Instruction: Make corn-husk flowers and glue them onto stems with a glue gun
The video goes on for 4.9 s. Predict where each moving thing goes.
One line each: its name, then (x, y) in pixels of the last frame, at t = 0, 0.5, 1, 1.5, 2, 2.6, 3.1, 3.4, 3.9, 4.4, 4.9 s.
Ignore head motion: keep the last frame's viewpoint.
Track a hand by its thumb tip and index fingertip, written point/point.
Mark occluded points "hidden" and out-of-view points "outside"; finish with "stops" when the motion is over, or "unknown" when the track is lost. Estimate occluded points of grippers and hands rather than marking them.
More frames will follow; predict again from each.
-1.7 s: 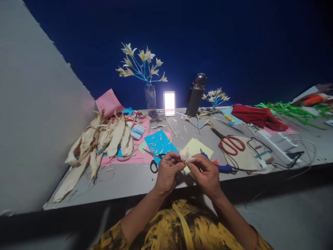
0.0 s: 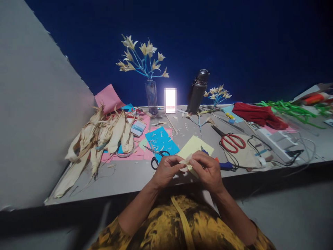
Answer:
small corn-husk flower: (186, 162) (180, 155) (176, 151) (174, 132) (170, 129) (169, 128) (167, 127) (163, 124) stops
left hand: (188, 165)/(186, 167) (184, 160)/(180, 161) (178, 156)/(173, 155) (174, 134)/(173, 138) (172, 134)/(170, 134) (170, 131)/(168, 134) (167, 130)/(164, 132) (163, 127)/(161, 129) stops
right hand: (191, 160)/(191, 168) (193, 157)/(190, 153) (202, 163)/(199, 165) (202, 171)/(199, 179) (185, 166)/(185, 172) (166, 187)/(160, 170) (196, 148)/(199, 155) (191, 117)/(191, 118) (180, 115)/(182, 113) (185, 117)/(186, 119) (179, 115)/(182, 114)

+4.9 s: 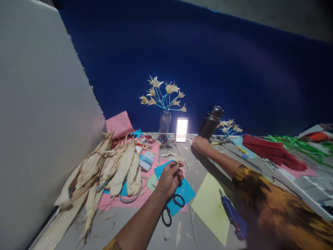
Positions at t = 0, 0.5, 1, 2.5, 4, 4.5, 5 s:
small corn-husk flower: (180, 161) (182, 161) (181, 161) (190, 169) stops
left hand: (180, 164)/(176, 165) (183, 166)/(178, 166) (181, 164)/(176, 164) (192, 173)/(190, 172) (196, 176)/(195, 175) (198, 178)/(196, 179) (193, 176)/(193, 176)
right hand: (192, 145)/(194, 144) (198, 147)/(198, 146) (199, 144)/(199, 145) (198, 176)/(193, 173) (197, 168)/(198, 170) (198, 169)/(198, 171) (203, 177)/(202, 171)

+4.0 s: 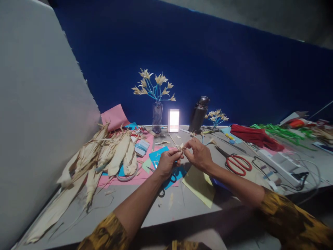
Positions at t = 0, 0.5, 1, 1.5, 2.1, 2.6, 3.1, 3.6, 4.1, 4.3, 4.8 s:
small corn-husk flower: (181, 149) (181, 149) (180, 148) (185, 155) (185, 158) (189, 159) (191, 161) (192, 160) (190, 157) (190, 157) (184, 153)
left hand: (183, 153)/(183, 154) (185, 154)/(184, 156) (181, 153)/(181, 155) (184, 157)/(187, 161) (191, 164)/(185, 167) (188, 165)/(187, 171) (190, 164)/(190, 171) (192, 166)/(191, 170) (192, 162)/(189, 165) (192, 162)/(188, 164) (186, 158)/(185, 159)
right hand: (185, 148)/(186, 150) (186, 149)/(186, 150) (189, 153)/(188, 148) (197, 167)/(197, 166) (192, 162)/(190, 164) (196, 163)/(193, 165) (197, 164)/(196, 165) (199, 169)/(195, 165) (199, 165)/(198, 166) (195, 167)/(194, 169) (228, 186)/(220, 177)

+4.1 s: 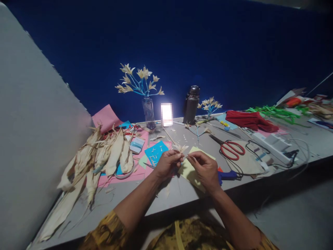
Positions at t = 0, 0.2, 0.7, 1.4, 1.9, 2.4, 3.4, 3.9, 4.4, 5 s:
small corn-husk flower: (181, 150) (181, 150) (176, 147) (186, 156) (183, 152) (183, 153) (183, 153) (181, 151) (165, 140) (170, 143)
blue glue gun: (224, 176) (224, 176) (212, 172) (236, 153) (207, 167) (204, 165) (204, 165) (211, 165) (212, 170) (214, 178)
left hand: (183, 155)/(181, 157) (183, 155)/(180, 156) (178, 151)/(177, 152) (188, 162)/(184, 161) (186, 157)/(184, 158) (187, 157)/(184, 160) (187, 158)/(184, 161) (183, 155)/(182, 158) (168, 143)/(167, 145) (172, 148)/(172, 149)
right hand: (190, 157)/(189, 158) (187, 159)/(186, 161) (220, 172)/(213, 165) (237, 165)/(232, 156) (208, 178)/(202, 173) (205, 175)/(204, 175) (208, 176)/(206, 176) (216, 176)/(209, 170) unknown

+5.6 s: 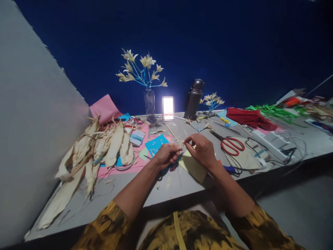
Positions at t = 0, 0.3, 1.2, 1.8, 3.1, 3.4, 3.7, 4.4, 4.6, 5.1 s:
small corn-husk flower: (180, 144) (181, 145) (180, 141) (182, 143) (184, 145) (186, 148) (188, 148) (188, 148) (187, 148) (188, 153)
left hand: (182, 148)/(181, 151) (182, 149)/(181, 151) (182, 146)/(180, 148) (183, 148)/(182, 149) (185, 150)/(183, 157) (184, 152)/(184, 157) (186, 151)/(185, 157) (188, 151)/(183, 160) (188, 152)/(181, 160) (190, 157)/(186, 163)
right hand: (188, 142)/(187, 144) (188, 142)/(187, 145) (189, 143)/(190, 142) (185, 147)/(186, 151) (186, 150)/(188, 151) (188, 151)/(190, 153) (189, 152)/(191, 152) (189, 153)/(191, 152) (190, 153)/(191, 153) (191, 156)/(191, 158)

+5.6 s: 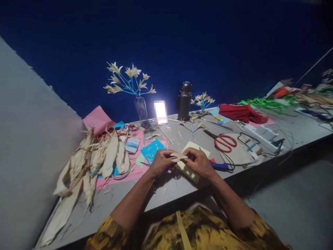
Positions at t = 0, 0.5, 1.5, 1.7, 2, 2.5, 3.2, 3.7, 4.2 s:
right hand: (182, 159)/(183, 160) (180, 157)/(182, 159) (185, 151)/(183, 151) (184, 154)/(182, 155) (183, 154)/(181, 155) (184, 150)/(182, 152) (182, 157)/(181, 159) (182, 157)/(181, 160) (184, 160)/(183, 163)

